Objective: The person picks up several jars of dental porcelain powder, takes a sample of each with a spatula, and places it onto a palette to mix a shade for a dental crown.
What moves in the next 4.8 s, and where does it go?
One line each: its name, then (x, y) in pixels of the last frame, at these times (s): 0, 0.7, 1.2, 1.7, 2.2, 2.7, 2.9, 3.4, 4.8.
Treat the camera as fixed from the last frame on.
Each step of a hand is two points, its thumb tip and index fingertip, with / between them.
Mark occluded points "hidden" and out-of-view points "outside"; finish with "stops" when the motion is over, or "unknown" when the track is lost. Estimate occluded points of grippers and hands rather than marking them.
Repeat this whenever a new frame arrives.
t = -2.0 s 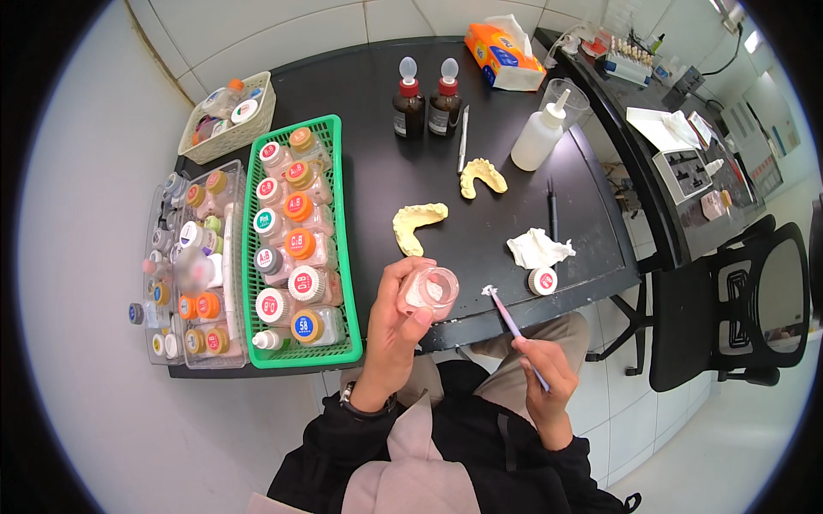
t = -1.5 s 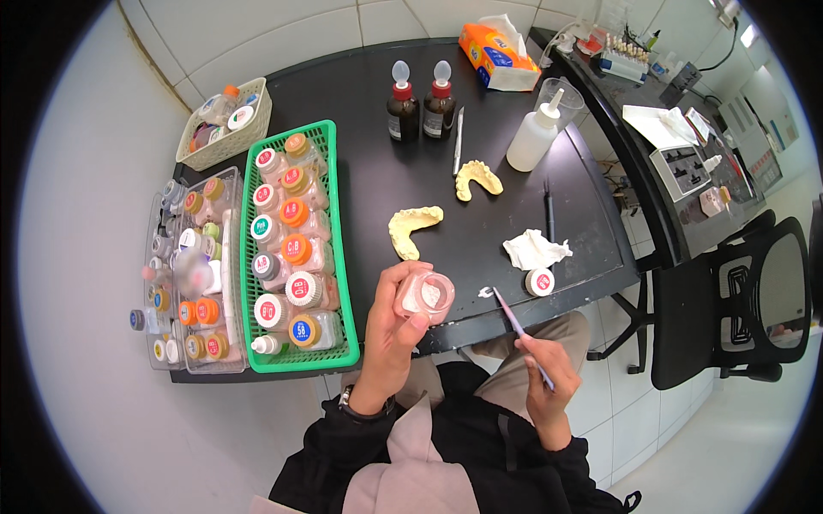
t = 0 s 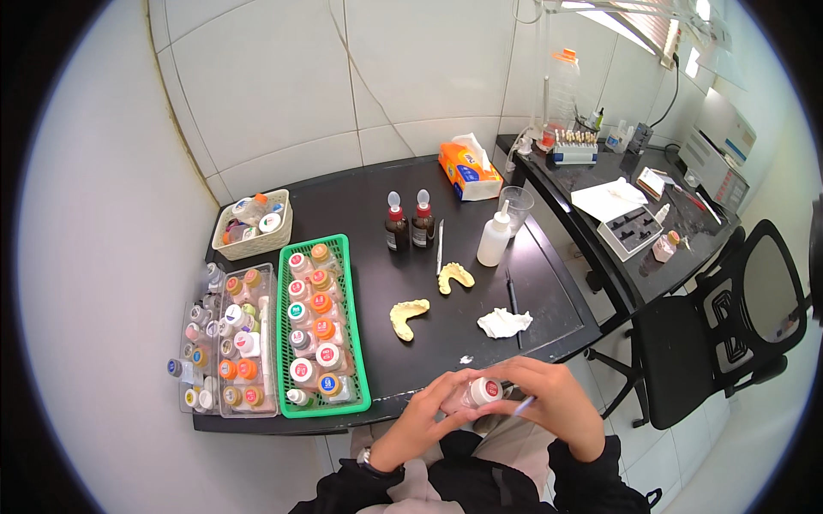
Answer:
clear jar of pink porcelain powder: (463, 397) (236, 322) (205, 291) (198, 301) (216, 303) stops
white jar lid with red label: (486, 391) (236, 293) (199, 280) (192, 290) (207, 293) stops
lavender spatula: (521, 407) (591, 350) (598, 362) (568, 354) (505, 386) (497, 391) (512, 388) (501, 389) (510, 383)
left hand: (479, 414)/(476, 372) (251, 324)/(227, 296) (210, 287)/(194, 286) (206, 302)/(184, 294) (242, 371)/(225, 354) (436, 403)/(430, 407) (428, 383)/(425, 394) (426, 376)/(423, 389) (435, 370)/(428, 375)
right hand: (489, 410)/(494, 386) (555, 335)/(551, 326) (582, 348)/(572, 349) (603, 341)/(571, 351) (507, 397)/(509, 383) (499, 402)/(499, 389) (514, 394)/(513, 384) (508, 390)/(504, 381) (518, 386)/(512, 378)

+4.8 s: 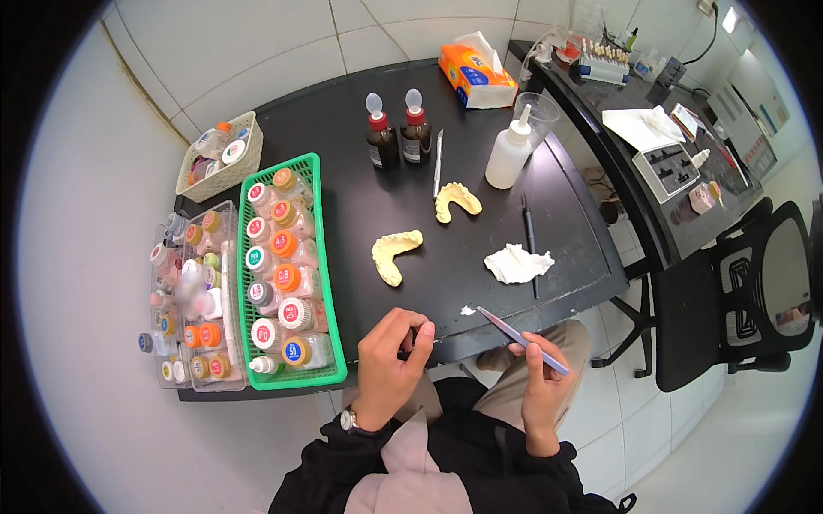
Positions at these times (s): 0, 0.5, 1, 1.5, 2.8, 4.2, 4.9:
lavender spatula: (522, 341) (513, 345) (512, 348) (509, 350) (552, 322) (557, 244) (557, 244)
left hand: (431, 325)/(423, 330) (430, 325)/(422, 332) (431, 324)/(424, 332) (430, 325)/(423, 332) (495, 309)/(501, 273) (441, 337)/(438, 327) (443, 342)/(442, 327)
right hand: (532, 346)/(525, 333) (522, 350)/(515, 336) (514, 357)/(512, 344) (508, 363)/(511, 348) (547, 330)/(551, 308) (553, 223)/(558, 191) (484, 207)/(476, 179)

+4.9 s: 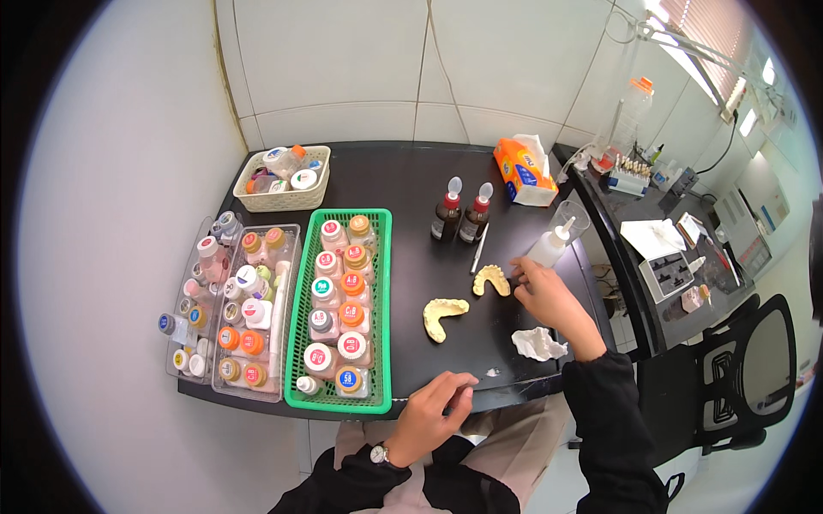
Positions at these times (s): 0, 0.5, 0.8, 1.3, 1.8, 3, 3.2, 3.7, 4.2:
lavender spatula: (571, 327) (571, 327) (571, 327) (571, 327) (572, 323) (535, 416) (528, 409) (576, 328) (574, 325)
yellow dental arch model: (438, 312) (436, 312) (461, 341) (506, 418) (502, 416) (450, 366) (454, 366) stops
black fine-tipped brush: (552, 320) (552, 320) (552, 320) (552, 320) (552, 320) (552, 320) (552, 320) (552, 320) (569, 316)
left hand: (468, 394)/(471, 381) (469, 394)/(474, 376) (464, 394)/(469, 376) (495, 403)/(509, 389) (500, 419)/(499, 389) (459, 368)/(446, 347) (466, 373)/(448, 348) stops
right hand: (515, 290)/(513, 266) (434, 340)/(454, 304) (477, 376)/(462, 315) (528, 452)/(490, 382) (568, 314)/(581, 308) (527, 404)/(527, 396) (517, 401)/(521, 394) (584, 332)/(577, 318) (567, 318)/(572, 313)

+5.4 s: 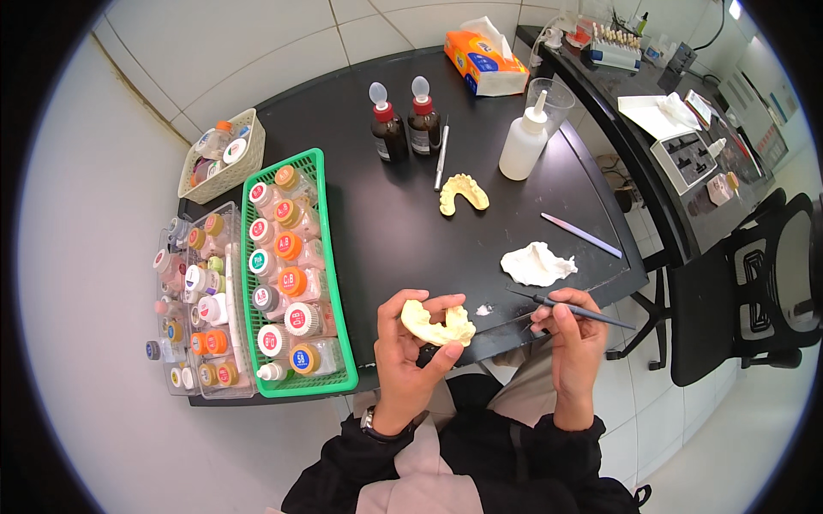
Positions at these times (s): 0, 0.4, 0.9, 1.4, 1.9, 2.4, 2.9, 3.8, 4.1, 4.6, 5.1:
yellow dental arch model: (435, 329) (428, 324) (431, 322) (428, 319) (429, 321) (431, 321) (436, 329) (445, 344) (445, 345) (445, 359) (449, 367)
black fine-tipped brush: (572, 310) (599, 314) (609, 317) (676, 186) (589, 288) (556, 322) (556, 322) (527, 363) (533, 372) (534, 394) (536, 405)
left hand: (461, 341)/(422, 292) (450, 335)/(418, 288) stops
right hand: (566, 302)/(556, 295) (592, 304)/(586, 300) (609, 303)/(599, 296) (659, 171)/(643, 161) (570, 276)/(575, 259) (541, 314)/(541, 316) (544, 314)/(543, 319) (529, 369)/(536, 353) (532, 374)/(540, 364) (537, 399)/(545, 384) (534, 415)/(547, 398)

